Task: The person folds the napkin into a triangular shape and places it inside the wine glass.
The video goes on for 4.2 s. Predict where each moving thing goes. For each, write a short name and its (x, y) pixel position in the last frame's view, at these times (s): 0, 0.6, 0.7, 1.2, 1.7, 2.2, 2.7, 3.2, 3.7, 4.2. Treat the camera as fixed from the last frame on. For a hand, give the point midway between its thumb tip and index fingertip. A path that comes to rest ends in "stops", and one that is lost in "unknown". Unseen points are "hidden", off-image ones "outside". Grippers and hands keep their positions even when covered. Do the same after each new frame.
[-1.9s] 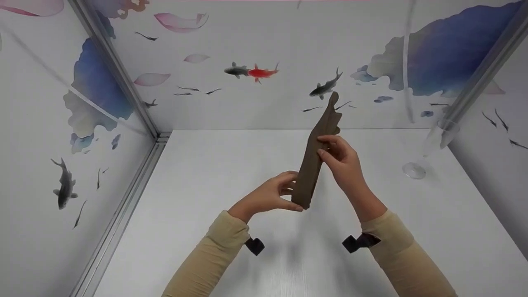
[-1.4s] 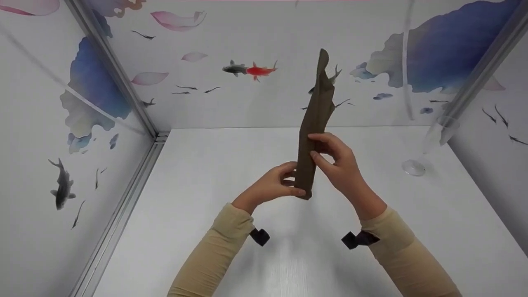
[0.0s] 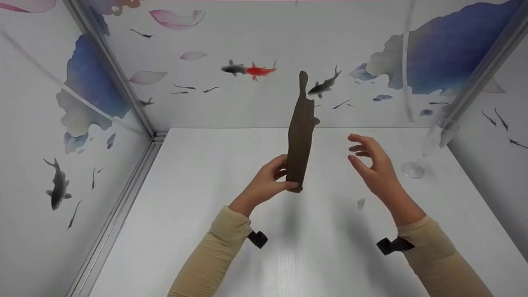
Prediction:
brown rolled cloth napkin: (301, 136) (292, 132) (291, 132) (285, 135) (284, 135) (282, 136) (285, 133) stops
clear wine glass: (433, 147) (433, 147) (433, 147) (433, 147) (433, 147) (421, 145) (415, 147) (395, 155) (371, 164) (347, 166)
left hand: (303, 171) (297, 171) (296, 172) (292, 174) (290, 175) (289, 174) (292, 173) (293, 171) stops
right hand: (351, 147) (399, 145) (405, 144) (431, 139) (438, 135) (437, 135) (425, 137) (406, 145) (382, 151) (357, 151)

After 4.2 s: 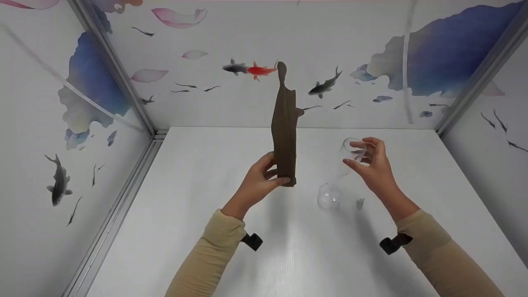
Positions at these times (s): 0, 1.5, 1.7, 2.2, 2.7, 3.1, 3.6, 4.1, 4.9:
brown rolled cloth napkin: (285, 129) (285, 109) (292, 111) (298, 119) (301, 122) (300, 124) (301, 130) (304, 135) (304, 137)
clear wine glass: (346, 164) (295, 178) stops
left hand: (293, 167) (297, 143) (301, 143) (305, 147) (307, 148) (307, 150) (303, 149) stops
right hand: (356, 152) (301, 165) (301, 167) (302, 168) (305, 162) stops

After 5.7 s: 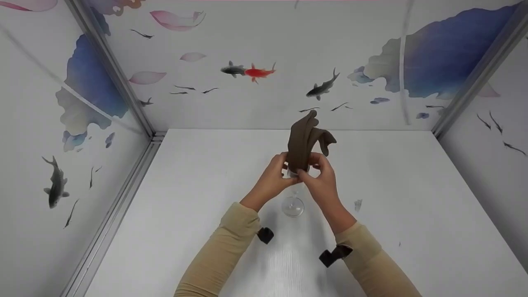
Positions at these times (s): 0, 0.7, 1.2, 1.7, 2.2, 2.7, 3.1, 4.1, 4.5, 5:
brown rolled cloth napkin: (303, 141) (313, 138) (315, 136) (320, 133) (318, 135) (317, 141) (316, 141) (314, 135) stops
right hand: (305, 163) (306, 153) (308, 153) (309, 154) (308, 157) (305, 162) (305, 162) (306, 152) (307, 156) (305, 160)

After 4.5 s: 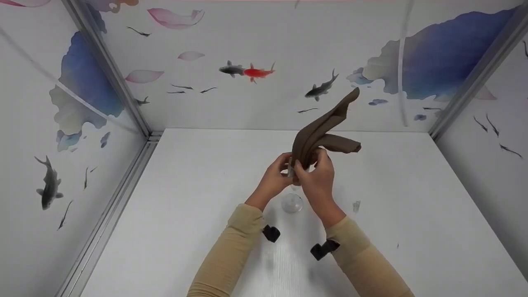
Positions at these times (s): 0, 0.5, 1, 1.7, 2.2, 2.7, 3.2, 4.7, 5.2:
left hand: (303, 166) (303, 166) (303, 166) (302, 166) (302, 166) (303, 166) (302, 166) (296, 153) (309, 141)

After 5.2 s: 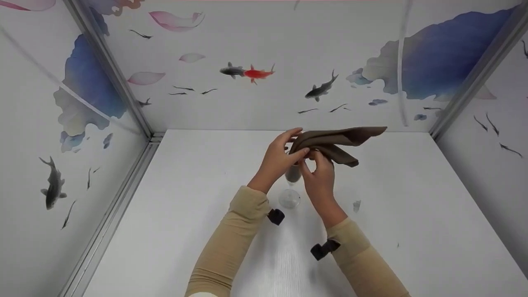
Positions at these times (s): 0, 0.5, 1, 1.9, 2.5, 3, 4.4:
brown rolled cloth napkin: (318, 141) (317, 141) (311, 139) (291, 151) (293, 155) (293, 158) hidden
left hand: (309, 140) (312, 139) (301, 133) (283, 135) (277, 149) (278, 163) unknown
right hand: (305, 157) (305, 156) (306, 157) (307, 159) (310, 161) (310, 168) unknown

